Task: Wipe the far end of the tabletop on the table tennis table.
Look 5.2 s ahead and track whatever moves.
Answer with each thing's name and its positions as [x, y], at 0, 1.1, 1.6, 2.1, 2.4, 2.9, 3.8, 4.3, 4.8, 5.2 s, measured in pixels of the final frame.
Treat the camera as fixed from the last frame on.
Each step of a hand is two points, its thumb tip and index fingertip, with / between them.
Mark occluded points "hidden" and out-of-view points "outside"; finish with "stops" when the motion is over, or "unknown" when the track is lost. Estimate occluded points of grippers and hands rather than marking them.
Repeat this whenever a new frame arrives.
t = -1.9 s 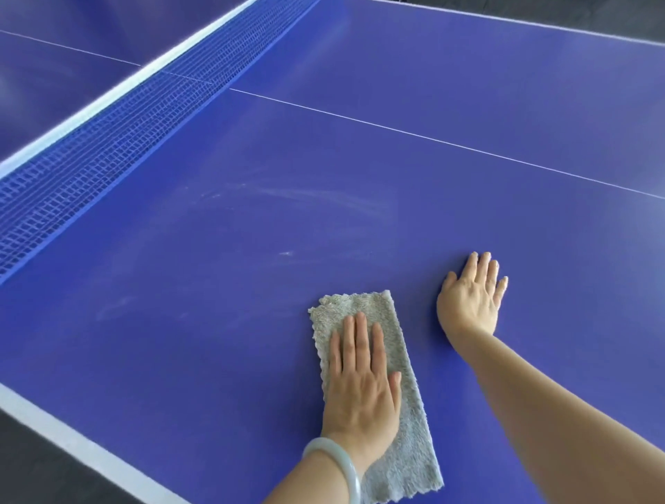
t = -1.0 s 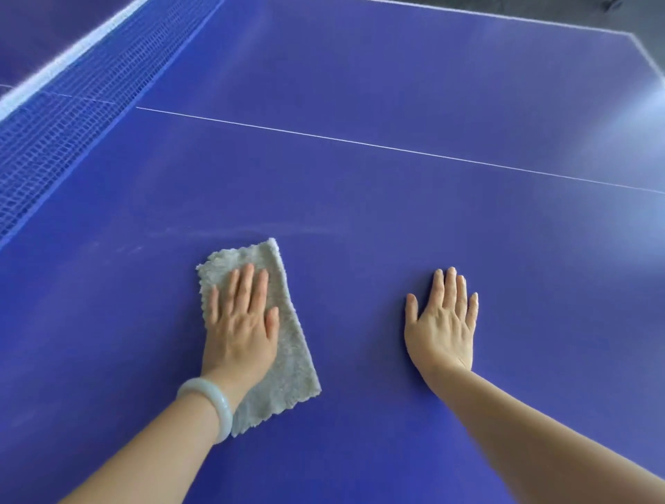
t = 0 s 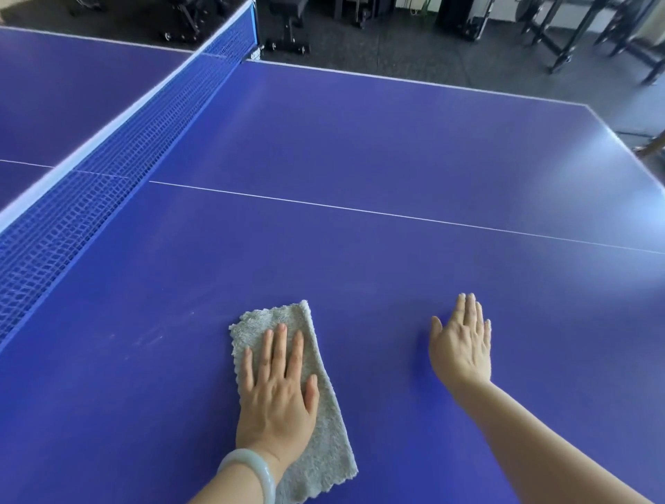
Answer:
gray cleaning cloth: [293, 400] [359, 334] [438, 279] [300, 268] [367, 376] [262, 345] [217, 282] [224, 242] [214, 269] [269, 360]
left hand: [308, 379]/[293, 344] [377, 307]/[376, 278] [458, 273]/[472, 256] [321, 247]/[317, 226] [387, 354]/[383, 317] [268, 318]/[257, 285] [215, 253]/[203, 230] [225, 220]/[218, 202] [215, 242]/[191, 226] [268, 333]/[264, 297]
right hand: [440, 317]/[469, 295] [437, 301]/[476, 293] [441, 302]/[476, 291] [437, 303]/[473, 294] [436, 300]/[472, 294] [430, 307]/[456, 290] [328, 260]/[359, 246] stops

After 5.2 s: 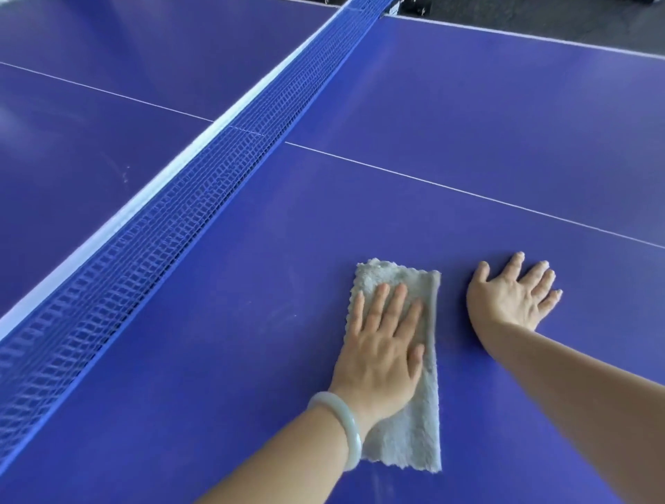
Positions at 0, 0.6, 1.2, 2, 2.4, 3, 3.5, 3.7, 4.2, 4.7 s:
gray cleaning cloth: [393, 364] [421, 394] [411, 386] [360, 297] [295, 205] [324, 248] [346, 271] [319, 391] [259, 254] [393, 297]
left hand: [415, 342]/[410, 296] [447, 371]/[443, 323] [229, 363]/[176, 327] [200, 359]/[168, 306] [207, 367]/[169, 311] [202, 365]/[173, 308] [184, 358]/[173, 307] stops
right hand: [487, 267]/[527, 258] [487, 266]/[525, 256] [498, 277]/[510, 258] [337, 277]/[340, 249] [261, 188]/[270, 163] [295, 234]/[264, 227] [309, 256]/[301, 223] [273, 390]/[237, 362] [224, 244]/[195, 229] [360, 286]/[331, 257]

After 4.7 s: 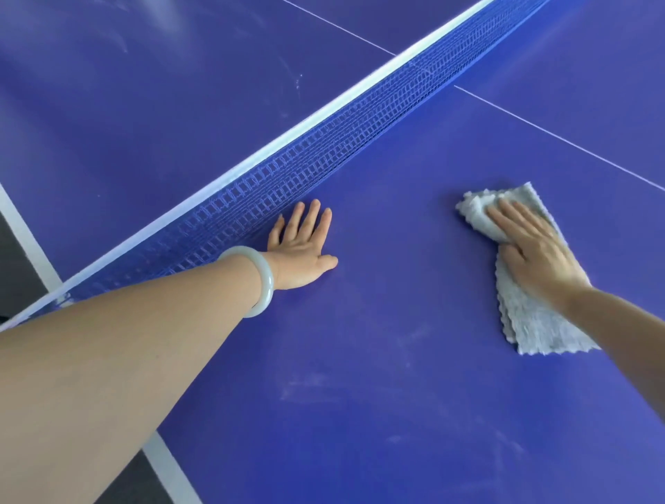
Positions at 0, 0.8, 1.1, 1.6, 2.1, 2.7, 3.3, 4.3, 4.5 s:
gray cleaning cloth: [530, 270] [386, 413] [530, 334] [552, 469] [477, 413] [509, 413] [422, 461] [508, 493] [305, 419]
left hand: [327, 256]/[326, 208] [333, 253]/[328, 209] [332, 248]/[326, 208] [436, 294]/[426, 244] [430, 292]/[424, 243] [428, 292]/[423, 245] [430, 292]/[425, 243] [319, 292]/[331, 252] [319, 285]/[333, 253]
right hand: [512, 245]/[491, 208] [369, 406]/[328, 354] [527, 318]/[498, 269] [602, 479]/[548, 391] [501, 398]/[462, 345] [525, 410]/[478, 361] [436, 472]/[400, 394] [504, 498]/[527, 432] [275, 412]/[279, 344]

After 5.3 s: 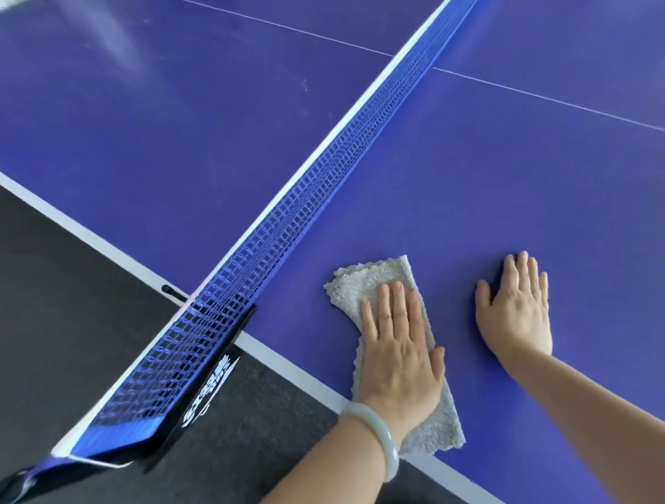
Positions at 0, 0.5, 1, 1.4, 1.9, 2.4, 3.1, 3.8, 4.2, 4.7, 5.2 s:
gray cleaning cloth: [395, 355] [340, 351] [334, 355] [307, 355] [372, 287] [393, 204] [314, 256] [359, 377] [295, 347] [310, 322] [291, 330]
left hand: [435, 339]/[403, 287] [342, 367]/[344, 315] [349, 361]/[341, 309] [306, 376]/[334, 316] [377, 286]/[377, 214] [418, 194]/[414, 173] [334, 240]/[335, 212] [389, 376]/[384, 326] [319, 325]/[286, 294] [341, 293]/[298, 274] [317, 310]/[282, 287]

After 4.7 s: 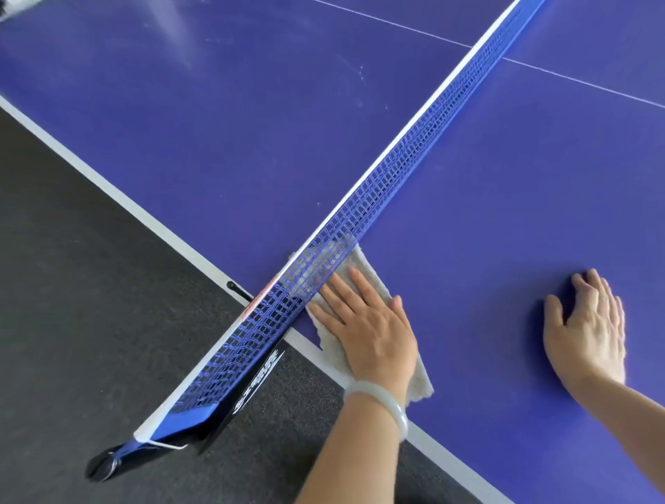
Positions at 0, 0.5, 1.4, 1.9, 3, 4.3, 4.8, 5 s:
gray cleaning cloth: [355, 322] [336, 329] [426, 315] [427, 237] [468, 269] [586, 439] outside [528, 312]
left hand: [390, 297]/[346, 273] [366, 312]/[330, 285] [372, 252]/[364, 228] [368, 255]/[365, 234] [365, 260]/[365, 235] [482, 261]/[486, 237] [501, 245]/[494, 218] [488, 235]/[485, 214]
right hand: [557, 299]/[583, 279] [555, 299]/[584, 279] [554, 308]/[573, 283] [403, 223]/[400, 191] [443, 245]/[478, 219] [583, 418]/[619, 384] outside [519, 291]/[532, 257]

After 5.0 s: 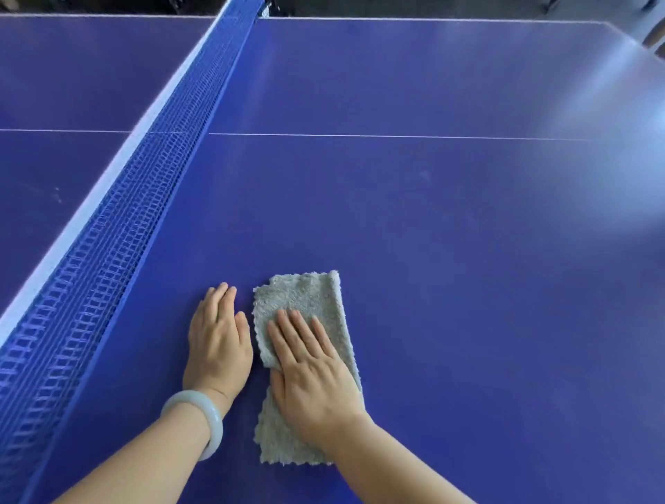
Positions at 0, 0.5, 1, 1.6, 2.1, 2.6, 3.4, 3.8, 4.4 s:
gray cleaning cloth: [306, 366] [370, 301] [400, 224] [418, 257] [312, 182] [417, 232] [346, 342] [570, 363] [636, 480]
left hand: [236, 315]/[230, 292] [238, 323]/[231, 293] [239, 319]/[231, 290] [290, 241]/[276, 218] [287, 242]/[278, 227] [289, 248]/[276, 227] [288, 245]/[276, 224] [415, 325]/[414, 291] [421, 333]/[421, 299]
right hand: [274, 363]/[275, 319] [342, 293]/[347, 258] [372, 213]/[378, 191] [392, 237]/[387, 214] [292, 173]/[291, 155] [394, 209]/[420, 189] [318, 334]/[328, 295] [556, 336]/[564, 304] [617, 458]/[630, 409]

